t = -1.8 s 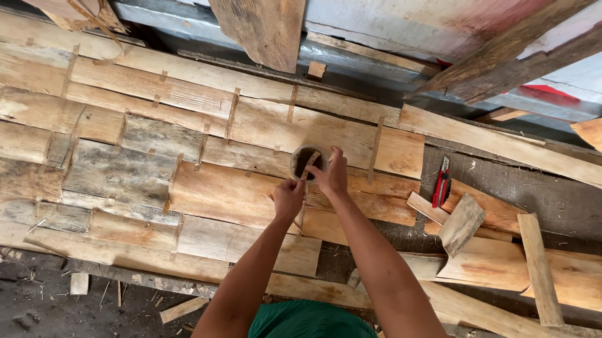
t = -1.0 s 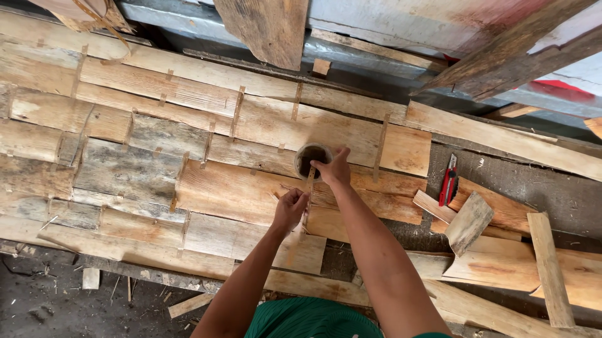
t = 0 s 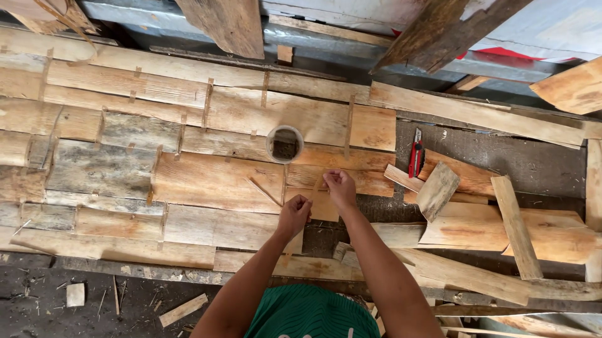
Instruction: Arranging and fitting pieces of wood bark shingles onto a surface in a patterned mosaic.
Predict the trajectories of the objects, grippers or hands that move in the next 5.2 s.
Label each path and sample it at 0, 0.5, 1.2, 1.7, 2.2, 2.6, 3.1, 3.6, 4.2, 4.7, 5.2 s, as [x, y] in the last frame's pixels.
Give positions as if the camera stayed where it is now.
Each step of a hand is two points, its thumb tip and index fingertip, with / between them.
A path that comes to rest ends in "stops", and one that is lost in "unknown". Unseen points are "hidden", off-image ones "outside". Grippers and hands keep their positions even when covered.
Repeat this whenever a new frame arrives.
left hand: [311, 200]/[309, 208] [318, 209]/[311, 204] [307, 184]/[318, 167] [308, 183]/[316, 169] [306, 184]/[321, 165] [307, 183]/[321, 168] [306, 185]/[321, 166] [307, 186]/[321, 170] [309, 183]/[316, 172] stops
right hand: [325, 174]/[326, 173] [328, 170]/[329, 173] [327, 171]/[329, 173] [325, 164]/[327, 166] [324, 162]/[327, 165] [324, 161]/[330, 163] [320, 160]/[331, 164] [321, 160]/[332, 165] [322, 169]/[334, 166] [323, 167]/[334, 165] [324, 162]/[335, 165]

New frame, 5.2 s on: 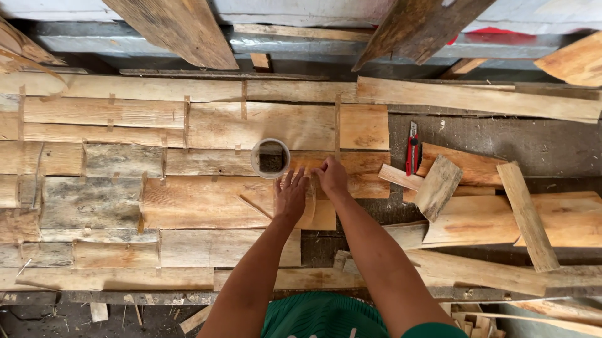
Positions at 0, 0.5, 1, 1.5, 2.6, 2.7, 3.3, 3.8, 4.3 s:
left hand: [301, 190]/[305, 179] [302, 190]/[304, 179] [311, 203]/[307, 200] [315, 194]/[309, 203] [313, 202]/[310, 201] [306, 197]/[303, 194] stops

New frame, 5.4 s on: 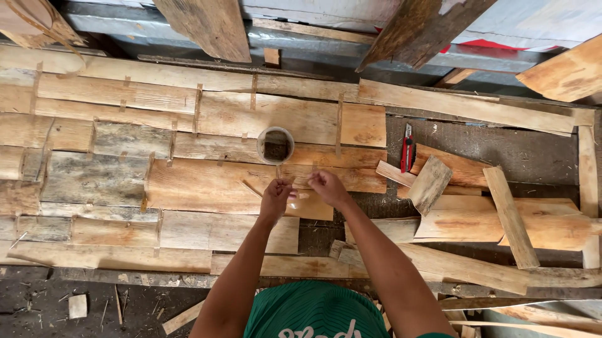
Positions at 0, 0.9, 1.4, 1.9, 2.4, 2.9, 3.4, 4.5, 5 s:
strip of brown paper tape: [295, 192] [275, 159] [270, 154] [277, 168] [292, 191] [305, 214] [309, 220] [314, 211] [312, 216]
left hand: [290, 185]/[290, 183] [275, 163]/[278, 174] [271, 158]/[274, 168] [277, 173]/[277, 184] [291, 192]/[292, 202] [302, 215]/[301, 224] [307, 220]/[306, 229] [301, 213]/[306, 191] [306, 212]/[307, 190]
right hand: [310, 179]/[310, 177] [277, 150]/[285, 145] [271, 152]/[296, 130] [280, 141]/[303, 130] [307, 172]/[308, 168] [316, 193]/[317, 193] [318, 194]/[319, 196] [315, 189]/[319, 190] [315, 186]/[320, 186]

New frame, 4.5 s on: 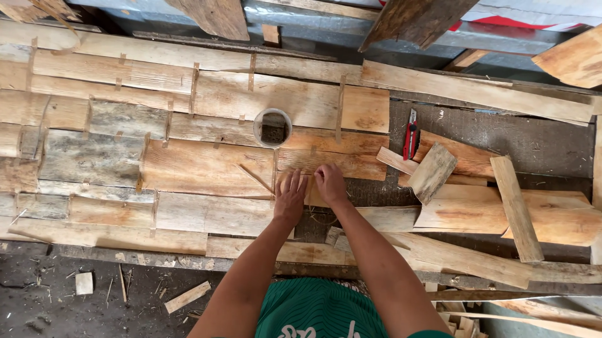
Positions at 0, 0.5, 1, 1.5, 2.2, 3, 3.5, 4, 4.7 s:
strip of brown paper tape: [311, 195] [310, 200] [309, 202] [308, 202] [311, 205] [312, 205] [314, 201] [326, 209] [309, 212]
left hand: [299, 198]/[305, 175] [305, 196]/[306, 174] [305, 195]/[307, 175] [305, 196]/[307, 174] [306, 196]/[306, 174] [305, 196]/[305, 182] [315, 201]/[307, 206] [329, 210]/[325, 210] [302, 188]/[301, 189]

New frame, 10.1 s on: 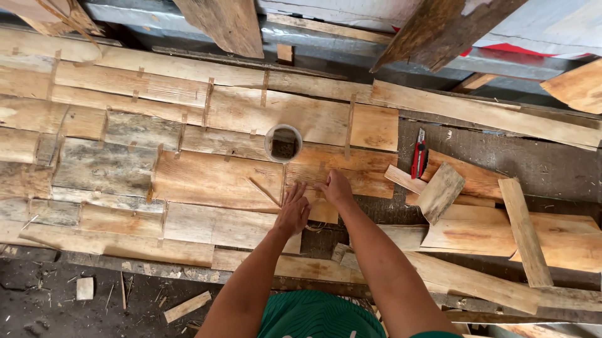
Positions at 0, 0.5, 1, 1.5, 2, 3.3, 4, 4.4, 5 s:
strip of brown paper tape: [315, 228] [315, 228] [312, 245] [258, 216] [269, 236] [280, 213] [307, 239] [326, 226] [364, 229]
left hand: [309, 205]/[305, 207] [306, 204]/[303, 203] [295, 230]/[293, 228] [257, 218]/[257, 210] [266, 227]/[267, 222] [280, 224]/[277, 215] [301, 228]/[298, 227] [321, 225]/[320, 222] [359, 229]/[356, 226]
right hand: [314, 183]/[330, 182] [315, 193]/[329, 184] [321, 192]/[328, 193] [316, 204]/[319, 203] [294, 228]/[297, 223] [305, 232]/[305, 230] [317, 239]/[318, 232] [345, 233]/[343, 230] [416, 230]/[414, 224]

